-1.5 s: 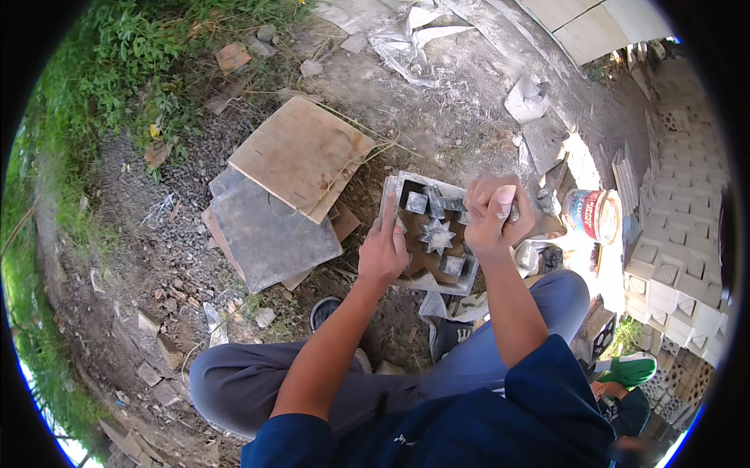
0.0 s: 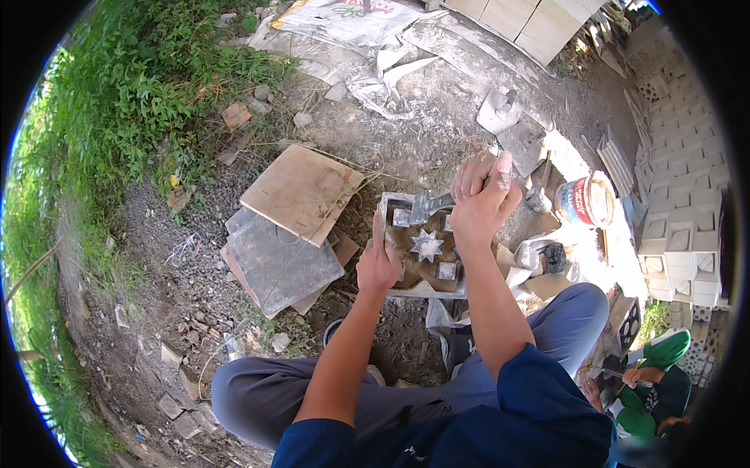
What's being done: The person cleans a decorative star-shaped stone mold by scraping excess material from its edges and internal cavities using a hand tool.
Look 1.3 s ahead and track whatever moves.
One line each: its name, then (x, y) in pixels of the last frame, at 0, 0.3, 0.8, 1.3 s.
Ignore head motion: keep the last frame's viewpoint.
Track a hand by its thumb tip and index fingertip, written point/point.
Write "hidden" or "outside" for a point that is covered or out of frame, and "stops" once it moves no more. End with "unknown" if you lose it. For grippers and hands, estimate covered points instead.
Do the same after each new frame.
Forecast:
metal hand scraper tool: (443, 202) (441, 210) (441, 172) (443, 171)
right hand: (503, 158)/(478, 194) (496, 169)/(473, 210) (425, 145)/(417, 168) (426, 144)/(427, 175)

